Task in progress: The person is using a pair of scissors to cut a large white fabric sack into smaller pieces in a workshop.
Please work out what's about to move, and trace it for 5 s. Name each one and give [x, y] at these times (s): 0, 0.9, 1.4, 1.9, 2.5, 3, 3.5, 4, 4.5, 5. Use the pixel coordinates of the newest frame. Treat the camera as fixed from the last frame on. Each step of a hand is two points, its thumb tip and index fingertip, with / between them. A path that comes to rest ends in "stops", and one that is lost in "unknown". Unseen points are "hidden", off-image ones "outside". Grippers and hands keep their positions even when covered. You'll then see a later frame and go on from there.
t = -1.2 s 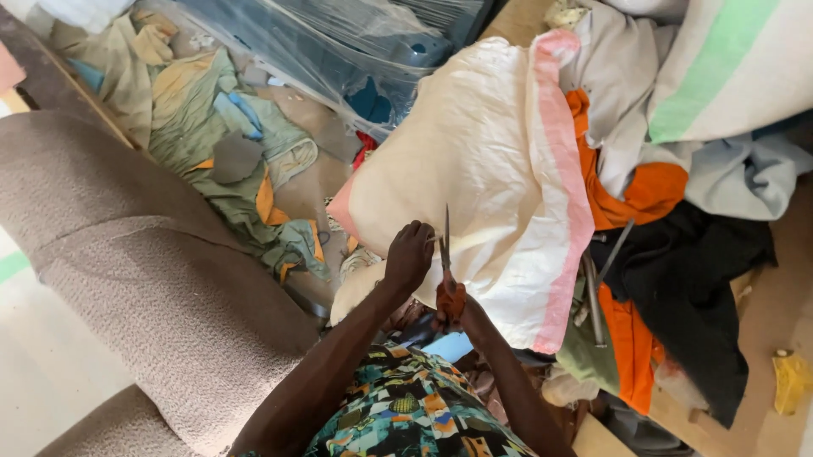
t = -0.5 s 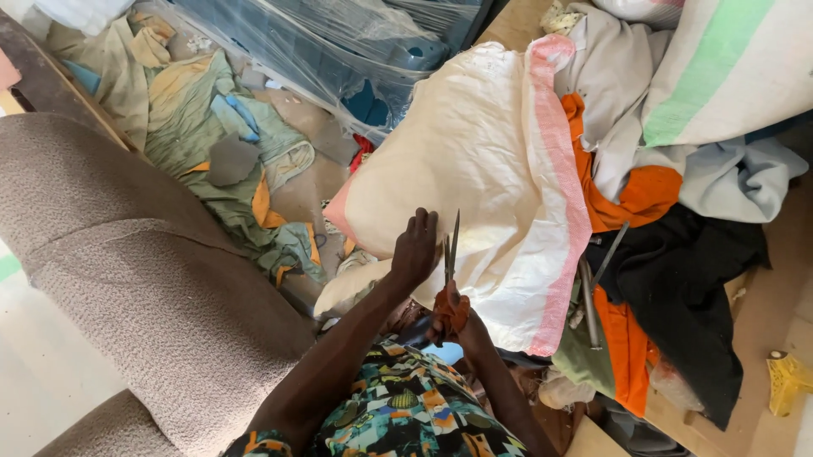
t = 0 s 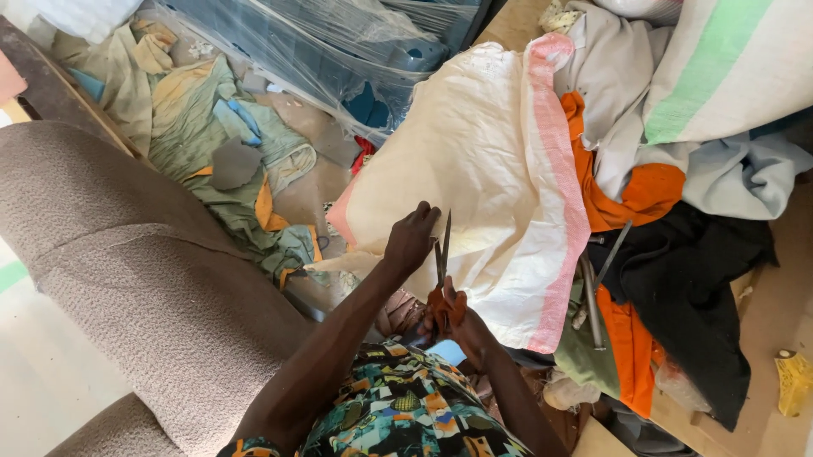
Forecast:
orange-handled scissors: [442, 277] [455, 249] [442, 217] [444, 196] [444, 162] [447, 139] [503, 154] [542, 222] [519, 230] [492, 157]
white sack with pink edge stripes: [475, 194] [470, 196] [443, 174] [428, 160] [433, 160] [439, 160] [449, 140] [484, 159] [527, 112] [477, 157]
left hand: [429, 239]/[438, 218] [427, 242]/[433, 239] [404, 238]/[412, 236] [396, 234]/[402, 230] [391, 240]/[400, 239] [392, 250]/[403, 246] [388, 236]/[393, 235] [478, 84]/[469, 83] outside [399, 93]/[379, 103]
right hand: [450, 278]/[435, 320] [449, 251]/[449, 281] [444, 223]/[442, 250] [442, 199]/[440, 228] [444, 163]/[443, 193] [440, 140]/[454, 164] [508, 172]/[492, 186] [544, 246]/[524, 258] [517, 255]/[507, 256] [485, 169]/[487, 189]

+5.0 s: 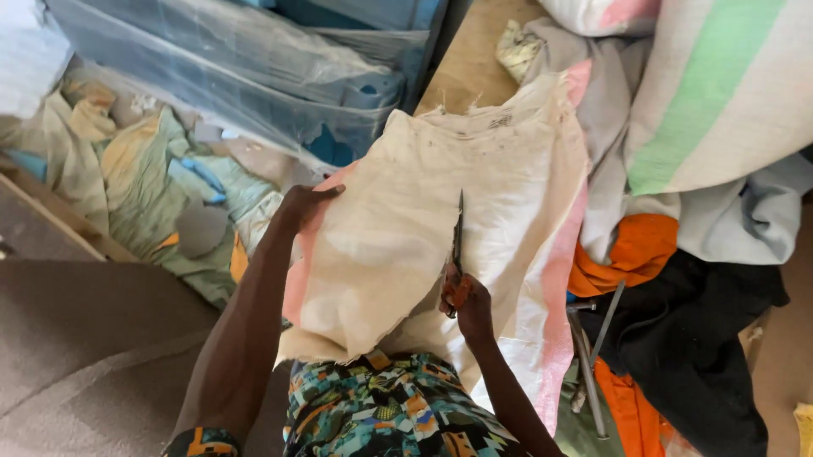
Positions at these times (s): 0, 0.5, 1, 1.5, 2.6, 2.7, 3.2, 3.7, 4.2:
orange-handled scissors: [456, 256] [427, 245] [435, 195] [428, 198] [429, 172] [431, 169] [418, 159] stops
white sack with pink edge stripes: [442, 241] [418, 212] [413, 196] [414, 178] [401, 173] [401, 175] [392, 132] [387, 136] [383, 156]
left hand: [342, 190]/[325, 197] [320, 126]/[318, 133] [296, 121]/[304, 128] [334, 52]/[334, 61] outside/[314, 21] [342, 35]/[323, 40] outside outside [335, 26]/[353, 42]
right hand: [449, 271]/[455, 294] [429, 250]/[415, 289] [431, 200]/[433, 228] [425, 203]/[413, 233] [438, 190]/[424, 222] [437, 186]/[426, 217] [436, 171]/[412, 198] [422, 174]/[419, 186] [420, 181]/[416, 192]

